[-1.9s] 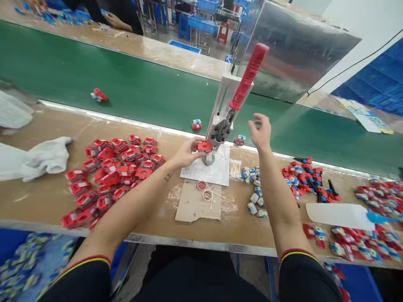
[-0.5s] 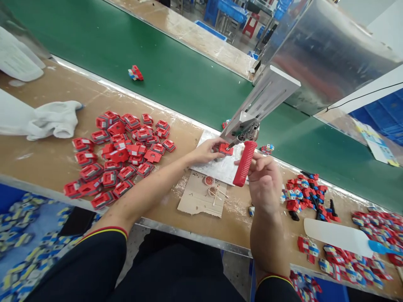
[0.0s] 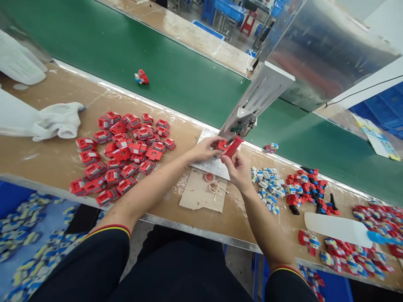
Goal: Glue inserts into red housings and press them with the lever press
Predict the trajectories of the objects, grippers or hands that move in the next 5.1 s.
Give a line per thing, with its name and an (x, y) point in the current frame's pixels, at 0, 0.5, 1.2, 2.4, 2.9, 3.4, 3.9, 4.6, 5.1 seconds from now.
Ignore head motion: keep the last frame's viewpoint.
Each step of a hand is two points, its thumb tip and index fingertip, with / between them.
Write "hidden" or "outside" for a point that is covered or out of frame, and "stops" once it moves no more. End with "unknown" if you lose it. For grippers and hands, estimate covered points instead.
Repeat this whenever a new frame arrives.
red plastic housing: (169, 143) (171, 146) (188, 181) (190, 198) (187, 195) (190, 195) (189, 198) (182, 192) (189, 185)
cotton swab: hidden hidden (221, 185) (201, 196) (220, 184) (206, 197) (199, 198) (221, 185) hidden
left hand: (224, 154)/(229, 143) (172, 150)/(172, 147) (185, 174)/(189, 176) (190, 173)/(202, 197) (188, 180)/(194, 191) (191, 182)/(193, 191) (188, 183)/(193, 194) (181, 178)/(184, 189) (180, 178)/(186, 181)
right hand: (222, 154)/(234, 165) (219, 203)/(220, 194) (225, 185)/(223, 186) (207, 198)/(205, 196) (221, 185)/(217, 185) (217, 195)/(218, 195) (204, 197)/(204, 197) (220, 185)/(216, 185) (255, 183)/(255, 175)

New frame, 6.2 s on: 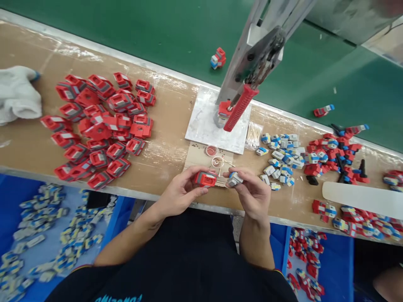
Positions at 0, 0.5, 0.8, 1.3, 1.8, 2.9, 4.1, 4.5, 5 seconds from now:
red housing with fitted insert: (225, 109) (225, 109) (225, 109) (225, 109) (225, 109) (232, 111) (288, 79) stops
red plastic housing: (206, 179) (200, 170) (202, 171) (200, 190) (156, 154) (152, 151) hidden (226, 108) (228, 108)
white, blue and yellow insert: (234, 179) (209, 179) (209, 182) (203, 205) (152, 166) (161, 162) hidden hidden hidden
left hand: (209, 189)/(211, 172) (202, 181)/(202, 173) (211, 198)/(204, 174) (202, 227)/(199, 192) (146, 173)/(154, 149) (147, 161)/(145, 148) unknown
right hand: (234, 185)/(236, 175) (205, 183)/(212, 175) (205, 191)/(213, 182) (209, 217)/(208, 181) (228, 152)/(232, 132) (227, 116)/(239, 111) unknown

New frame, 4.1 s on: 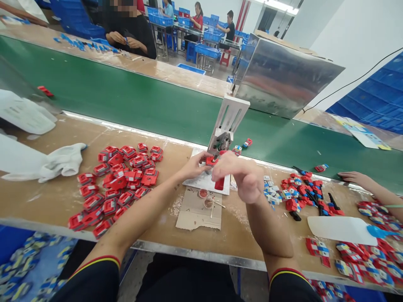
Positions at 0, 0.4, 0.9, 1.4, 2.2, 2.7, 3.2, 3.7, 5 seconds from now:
red press lever handle: (220, 174) (212, 159) (205, 154) (207, 157) (216, 163) stops
red plastic housing: (156, 157) (156, 157) (156, 157) (156, 157) (156, 157) (164, 158) (172, 159) (175, 195) (193, 214)
cotton swab: hidden hidden hidden hidden hidden hidden hidden (213, 202) (205, 215)
right hand: (248, 176)/(213, 170) (206, 194)/(206, 199) (212, 190)/(209, 196) (207, 189)/(206, 198) (199, 183)/(206, 188) unknown

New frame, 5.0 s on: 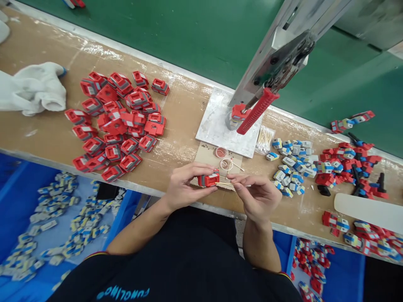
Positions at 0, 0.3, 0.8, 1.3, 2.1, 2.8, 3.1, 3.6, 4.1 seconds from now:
red plastic housing: (208, 179) (204, 175) (209, 178) (209, 178) (199, 167) (225, 176) (218, 174) (217, 172) (220, 184)
cotton swab: (225, 183) (238, 166) (229, 180) (223, 178) hidden hidden hidden hidden hidden
white, blue and yellow insert: hidden hidden hidden hidden hidden (254, 183) (236, 183) (226, 182) (219, 200)
left hand: (219, 188)/(216, 174) (214, 182)/(211, 170) (217, 184)/(215, 174) (218, 187)/(216, 175) (204, 178)/(196, 164) (227, 186)/(227, 170) (218, 187)/(220, 169) (224, 190)/(224, 172) (219, 206)/(221, 182)
right hand: (233, 183)/(238, 186) (243, 168)/(244, 172) (237, 178)/(243, 182) (229, 180)/(233, 184) (272, 160)/(273, 154) (259, 191)/(257, 177) (243, 184)/(237, 179) (236, 177)/(227, 184) (225, 209)/(221, 170)

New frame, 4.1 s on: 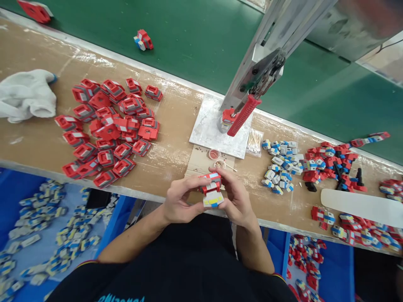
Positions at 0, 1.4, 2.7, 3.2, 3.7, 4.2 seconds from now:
red press lever handle: (242, 117) hidden hidden outside (262, 116) (243, 118)
red plastic housing: (212, 182) (158, 137) (230, 114) (234, 115) (232, 116) (229, 117)
white, blue and yellow insert: (213, 199) (164, 149) hidden hidden hidden hidden
left hand: (213, 205)/(213, 182) (156, 157)/(150, 136) (227, 124)/(228, 114) (228, 123)/(231, 114) (228, 123)/(231, 119) (217, 128)/(223, 110)

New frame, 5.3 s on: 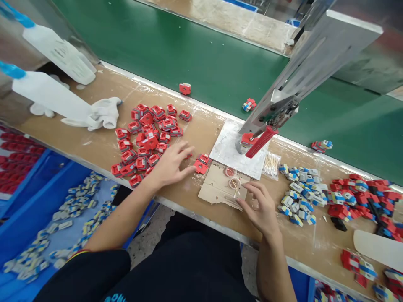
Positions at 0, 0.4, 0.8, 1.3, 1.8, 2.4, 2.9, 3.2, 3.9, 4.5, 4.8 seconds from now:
cotton swab: hidden (237, 186) (237, 184) (242, 203) (230, 198) (237, 193) (243, 185) (231, 198) (240, 196) (227, 198) (226, 197)
red plastic housing: hidden (201, 172) (195, 180) (217, 194) (215, 194) (214, 194) stops
left hand: (195, 167)/(194, 150) (201, 176)/(206, 168) (187, 177)/(194, 163) (220, 206)/(214, 187) (223, 209)/(209, 193) (222, 206)/(207, 192) (220, 203)/(212, 189) (222, 206)/(217, 194) (220, 204)/(215, 192) stops
right hand: (238, 196)/(240, 187) (238, 188)/(232, 188) (237, 184)/(234, 186) (246, 203)/(251, 206) (229, 199)/(235, 195) (246, 196)/(251, 193) (242, 185)/(240, 185) (233, 199)/(234, 199) (245, 195)/(248, 197) (230, 198)/(229, 199) (230, 199)/(228, 200)

